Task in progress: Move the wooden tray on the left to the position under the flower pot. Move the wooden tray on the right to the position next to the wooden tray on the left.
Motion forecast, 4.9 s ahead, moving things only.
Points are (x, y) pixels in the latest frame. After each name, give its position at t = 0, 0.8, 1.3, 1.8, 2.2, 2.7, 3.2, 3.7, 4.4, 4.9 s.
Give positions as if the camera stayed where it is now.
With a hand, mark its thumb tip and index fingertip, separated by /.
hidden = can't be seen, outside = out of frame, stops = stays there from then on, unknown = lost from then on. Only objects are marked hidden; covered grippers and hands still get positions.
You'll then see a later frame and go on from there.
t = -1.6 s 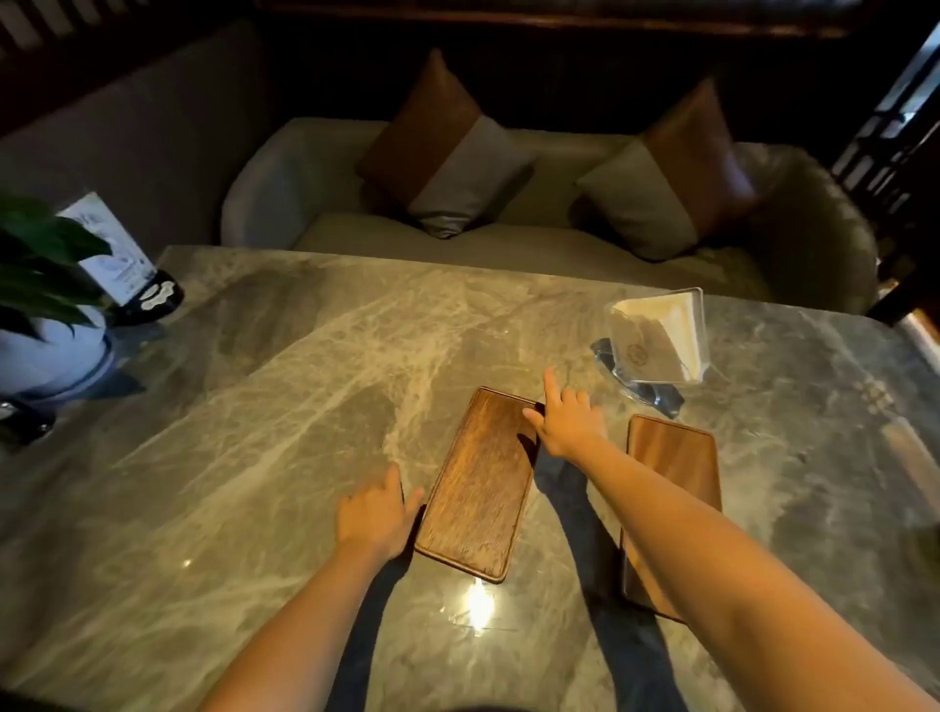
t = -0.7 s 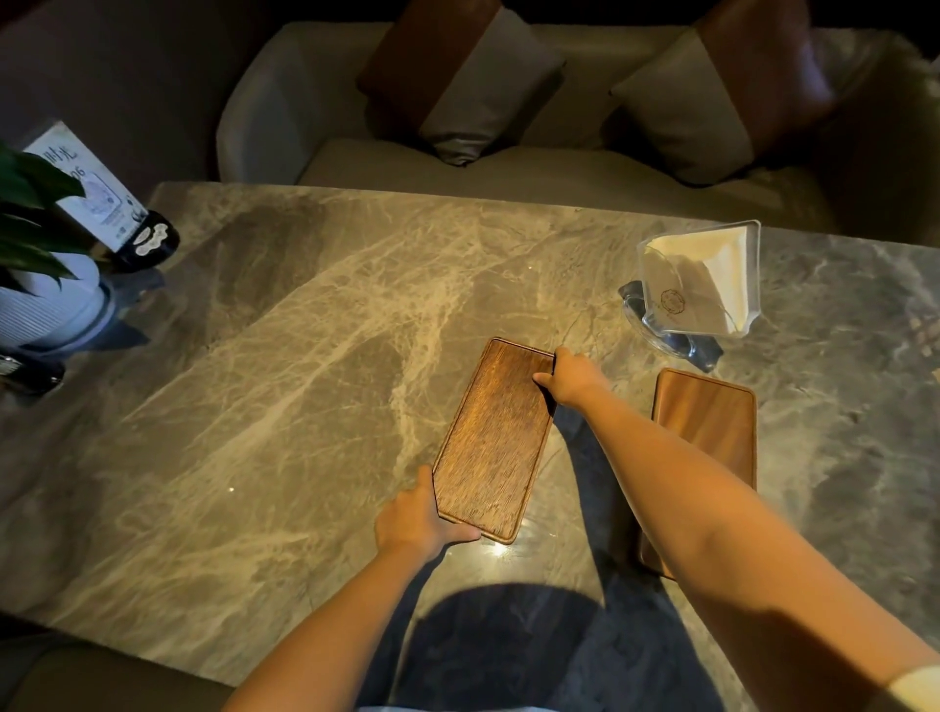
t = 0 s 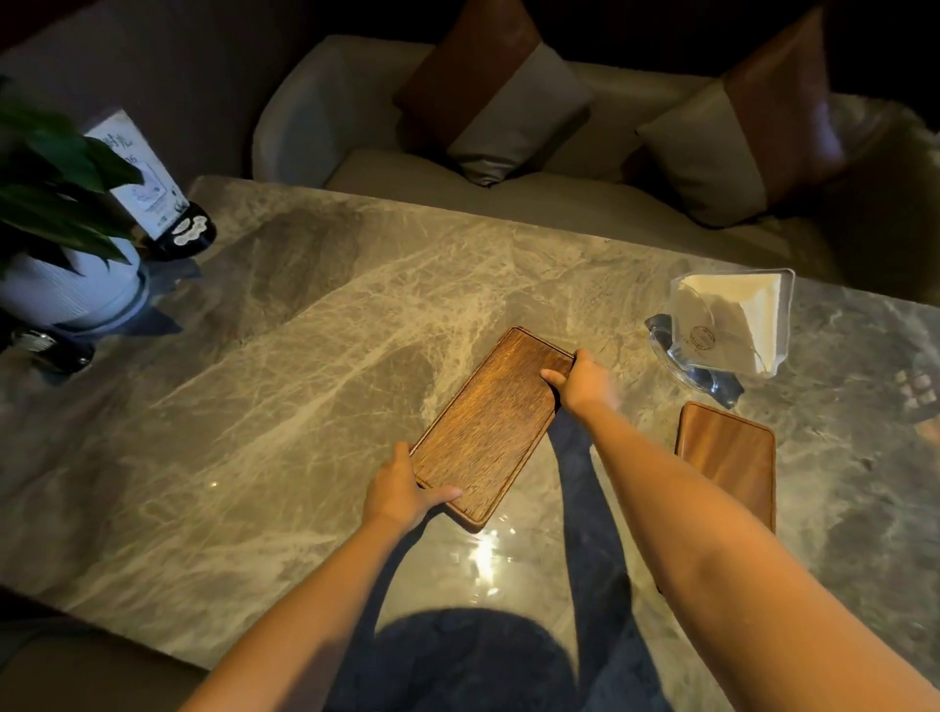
dark wooden tray: (492, 427) (241, 328) (185, 331) (177, 336) (172, 332) (167, 323) stops
left hand: (463, 490)/(417, 454) (212, 386)/(168, 367) (154, 381)/(117, 370) (150, 379)/(107, 371) (137, 370)/(92, 363) (146, 368)/(100, 362) (223, 342)/(193, 312) (395, 350)/(377, 305) (683, 467)/(661, 407) (730, 631)/(676, 498)
right hand: (543, 369)/(575, 367) (298, 275)/(331, 272) (227, 282)/(263, 273) (216, 287)/(249, 277) (214, 293)/(246, 278) (201, 284)/(234, 254) (257, 283)/(286, 237) (436, 327)/(475, 279) (743, 429)/(792, 387) (752, 446)/(779, 416)

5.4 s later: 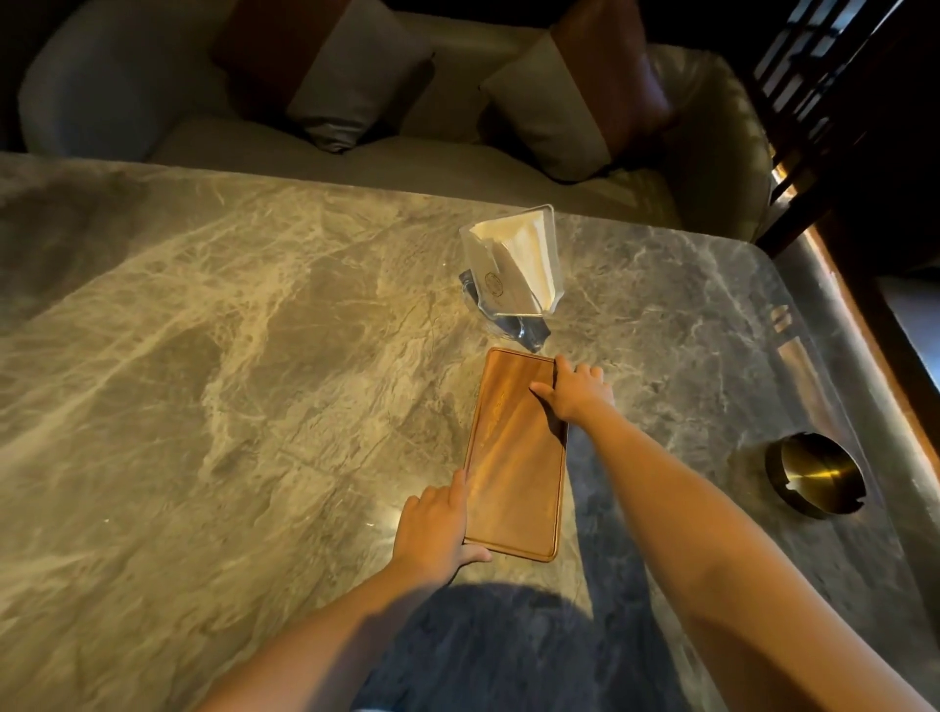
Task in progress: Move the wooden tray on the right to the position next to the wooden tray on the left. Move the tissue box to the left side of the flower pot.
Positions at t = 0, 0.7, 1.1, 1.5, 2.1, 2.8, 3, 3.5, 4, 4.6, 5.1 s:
lighter striped wooden tray: (515, 454) (470, 439) (329, 419) (125, 391) outside outside outside outside outside stops
left hand: (495, 547)/(461, 456) (430, 538)/(417, 454) (282, 527)/(273, 443) (60, 497)/(54, 425) outside outside outside outside outside (148, 252)/(133, 180) (403, 271)/(400, 194)
right hand: (532, 381)/(561, 364) (507, 367)/(546, 352) (366, 347)/(408, 321) (166, 312)/(222, 289) (11, 322)/(78, 292) (23, 315)/(82, 283) (15, 310)/(76, 276) (3, 300)/(64, 255) outside/(20, 197) (212, 231)/(260, 163) (449, 260)/(515, 198)

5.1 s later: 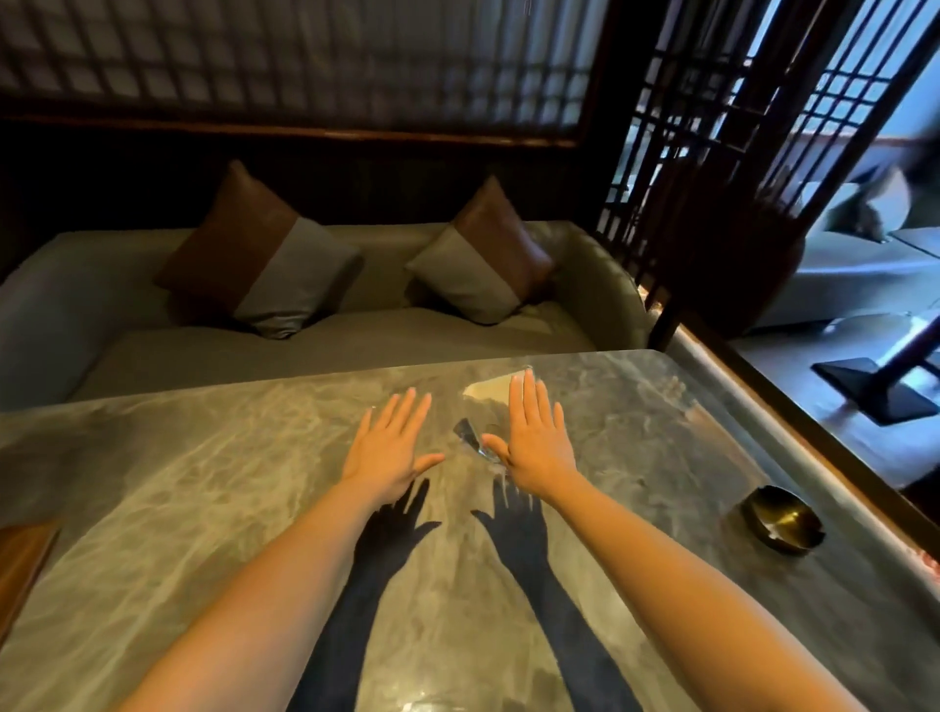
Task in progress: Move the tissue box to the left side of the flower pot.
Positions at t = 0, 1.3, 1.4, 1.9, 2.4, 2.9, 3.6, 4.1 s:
clear tissue box: (496, 407) (489, 431) (479, 438) (377, 509) (141, 651) outside outside outside
left hand: (444, 447)/(426, 386) (468, 432)/(477, 390) (460, 438)/(466, 398) (350, 531)/(342, 470) outside/(49, 651) outside outside outside
right hand: (481, 429)/(516, 372) (518, 448)/(531, 406) (509, 455)/(518, 419) (407, 528)/(409, 474) (165, 670)/(157, 604) outside outside outside

